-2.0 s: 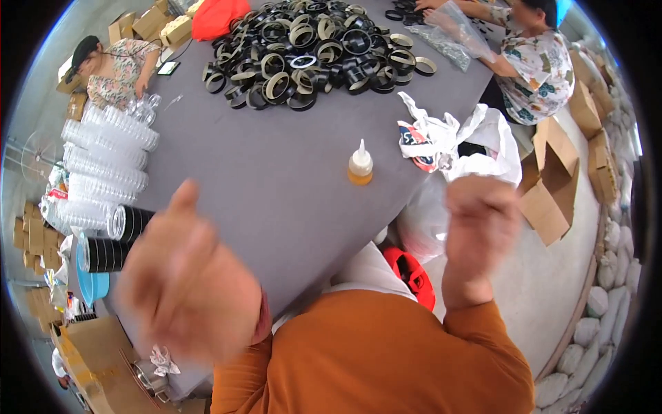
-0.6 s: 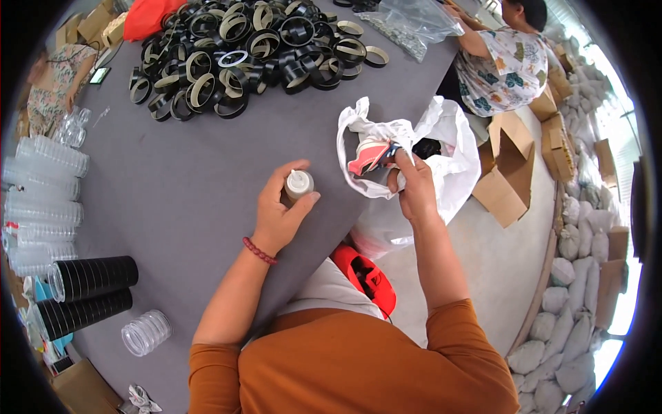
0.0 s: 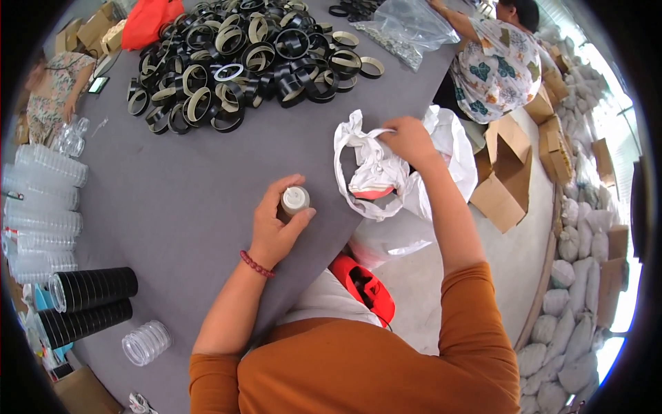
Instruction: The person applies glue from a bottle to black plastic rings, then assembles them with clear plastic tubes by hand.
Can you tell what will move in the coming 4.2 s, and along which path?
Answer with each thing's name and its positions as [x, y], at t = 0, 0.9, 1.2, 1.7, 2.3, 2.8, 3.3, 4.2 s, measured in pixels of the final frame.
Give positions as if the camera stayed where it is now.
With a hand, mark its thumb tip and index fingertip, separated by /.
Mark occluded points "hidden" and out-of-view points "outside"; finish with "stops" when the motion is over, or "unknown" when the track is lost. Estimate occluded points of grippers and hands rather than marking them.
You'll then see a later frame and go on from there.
glue squeeze bottle: [294, 203] [297, 196] [292, 206] [292, 207] [297, 198] [293, 199] [301, 215] [334, 196]
white cloth with colored print: [372, 166] [333, 162] [281, 157] [281, 174] [349, 135] stops
left hand: [307, 212]/[296, 178] [311, 208]/[301, 177] [312, 211]/[302, 180] [309, 211]/[302, 181] [312, 206]/[301, 173] [306, 207]/[297, 173] [303, 223]/[287, 168] [156, 88]/[141, 87]
right hand: [384, 130]/[388, 127] [326, 184]/[315, 167] [303, 180]/[300, 177] [296, 169]/[296, 178] [385, 118]/[385, 115] [358, 149]/[360, 147] [323, 208]/[305, 203] [365, 180]/[321, 178]

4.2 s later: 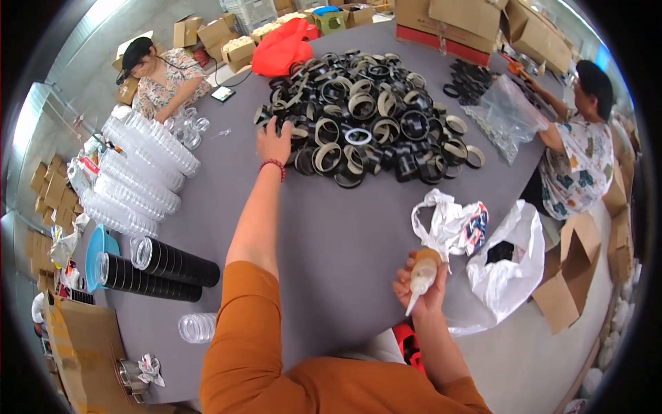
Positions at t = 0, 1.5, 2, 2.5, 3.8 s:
glue squeeze bottle: [424, 270] [419, 263] [416, 261] [416, 261] [398, 364]
thin white ring: [358, 136] hidden [246, 151] [248, 159] [248, 159]
black plastic ring: hidden [318, 273] [318, 273] [321, 270] [320, 320]
left hand: [294, 123]/[278, 116] [386, 162]/[389, 156] [253, 142]/[242, 139] [326, 296]/[315, 260] [278, 359]/[318, 331]
right hand: [452, 263]/[418, 252] [446, 260]/[414, 246] [447, 256]/[412, 244] [443, 255]/[412, 247] [380, 386]/[420, 328]

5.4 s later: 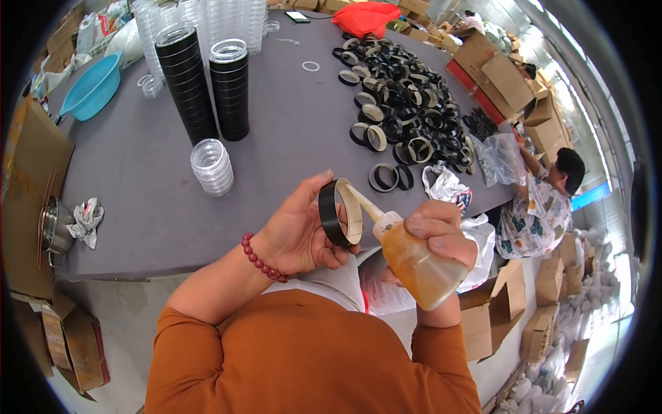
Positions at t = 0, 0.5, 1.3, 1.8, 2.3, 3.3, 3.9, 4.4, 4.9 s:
glue squeeze bottle: [416, 261] [415, 262] [422, 271] [429, 262] [434, 260] [438, 260] [395, 201] [417, 217] [420, 226]
black plastic ring: [340, 212] [335, 210] [328, 210] [326, 218] [326, 227] [327, 244] [363, 184] [314, 129] [306, 129]
left hand: [318, 169]/[357, 221] [316, 164]/[351, 214] [320, 191]/[336, 193] [323, 236]/[334, 181] [311, 271]/[334, 181] [311, 234]/[331, 290] [334, 197]/[358, 181] [306, 141]/[309, 108] [345, 143]/[353, 117]
right hand: [368, 274]/[428, 241] [369, 271]/[424, 242] [373, 283]/[427, 244] [378, 284]/[429, 229] [385, 287]/[436, 226] [398, 298]/[435, 228] [416, 196]/[389, 186] [433, 215]/[411, 201] [437, 224]/[416, 208]

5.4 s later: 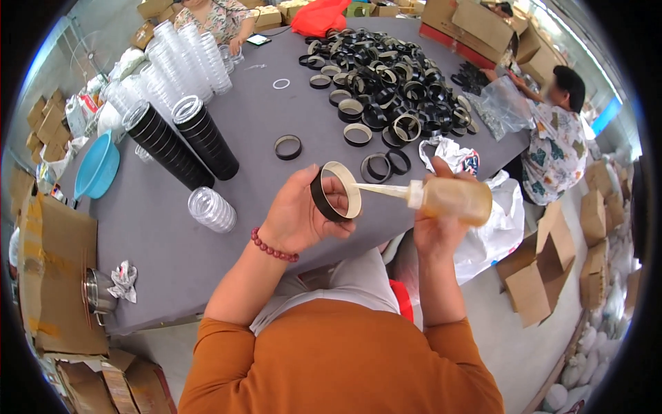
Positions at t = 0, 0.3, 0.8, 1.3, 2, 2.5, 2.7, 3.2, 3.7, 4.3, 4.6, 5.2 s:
glue squeeze bottle: [450, 199] [419, 261] [402, 272] [398, 270] [399, 269] [406, 259] [410, 254] [416, 245] [397, 190] [421, 199] [437, 205] [434, 226]
black plastic ring: [336, 191] [324, 214] [317, 218] [310, 219] [302, 230] [309, 234] [313, 234] [316, 232] [321, 214] [298, 164] stops
black plastic ring: [379, 167] [379, 167] [379, 167] [379, 167] [379, 167] [379, 167] [379, 167] [379, 167] [379, 167] [379, 167] [379, 169] [339, 203]
left hand: [304, 164]/[348, 188] [291, 173]/[349, 216] [290, 175]/[343, 225] [280, 172]/[334, 221] [284, 206]/[313, 208] [304, 247]/[315, 199] [308, 262]/[316, 195] [316, 262]/[319, 200] [324, 230]/[318, 214] [307, 176]/[300, 145] [373, 189]/[375, 149] [320, 167]/[353, 207]
right hand: [445, 218]/[457, 172] [375, 283]/[441, 233] [357, 279]/[405, 256] [357, 277]/[399, 251] [358, 289]/[394, 240] [366, 289]/[395, 226] [369, 285]/[400, 220] [378, 280]/[406, 212] [419, 180]/[387, 174] [438, 195]/[416, 187] [456, 202]/[430, 192] [411, 248]/[451, 197]

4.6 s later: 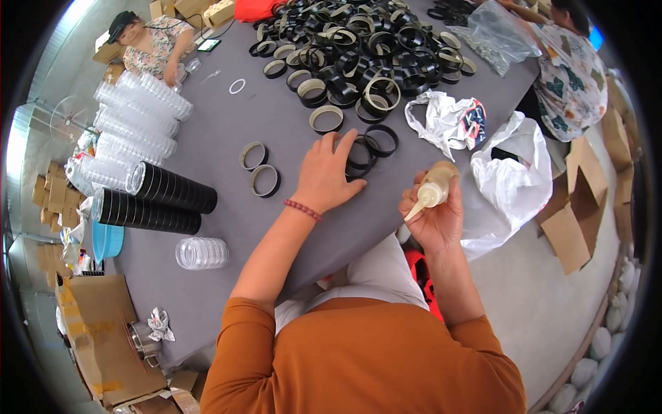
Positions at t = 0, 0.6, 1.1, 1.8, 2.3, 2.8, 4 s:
glue squeeze bottle: [435, 186] [401, 271] [347, 316] [338, 323] [344, 307] [348, 299] [393, 188]
black plastic ring: [359, 154] [302, 231] [277, 256] [259, 273] [262, 283] [265, 286] [297, 156]
left hand: [358, 179]/[347, 134] [269, 198]/[322, 228] [244, 218]/[291, 256] [243, 269]/[269, 242] [267, 308]/[268, 238] [284, 315]/[264, 244] [310, 169]/[295, 136]
right hand: [459, 179]/[426, 171] [377, 296]/[422, 229] [321, 315]/[330, 310] [315, 328]/[312, 306] [320, 328]/[322, 277] [323, 326]/[326, 271] [412, 173]/[391, 172]

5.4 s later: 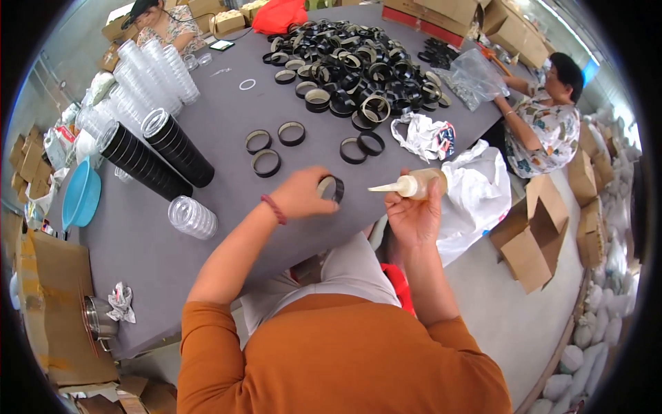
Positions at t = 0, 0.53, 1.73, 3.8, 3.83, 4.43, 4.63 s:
glue squeeze bottle: [421, 184] [386, 246] [358, 263] [356, 197] [360, 194] [416, 193] [423, 194]
black plastic ring: [331, 189] [297, 211] [269, 223] [292, 205] [296, 195] [298, 159] [298, 159]
left hand: [322, 199]/[331, 183] [272, 172]/[316, 218] [248, 185]/[283, 219] [303, 228]/[292, 197] [303, 217]/[296, 181] [353, 166]/[348, 130] [350, 167]/[349, 134]
right hand: [439, 181]/[420, 170] [347, 267]/[387, 220] [326, 275]/[345, 247] [370, 181]/[348, 184] [377, 179]/[352, 183] [436, 185]/[409, 183] [439, 186]/[414, 182]

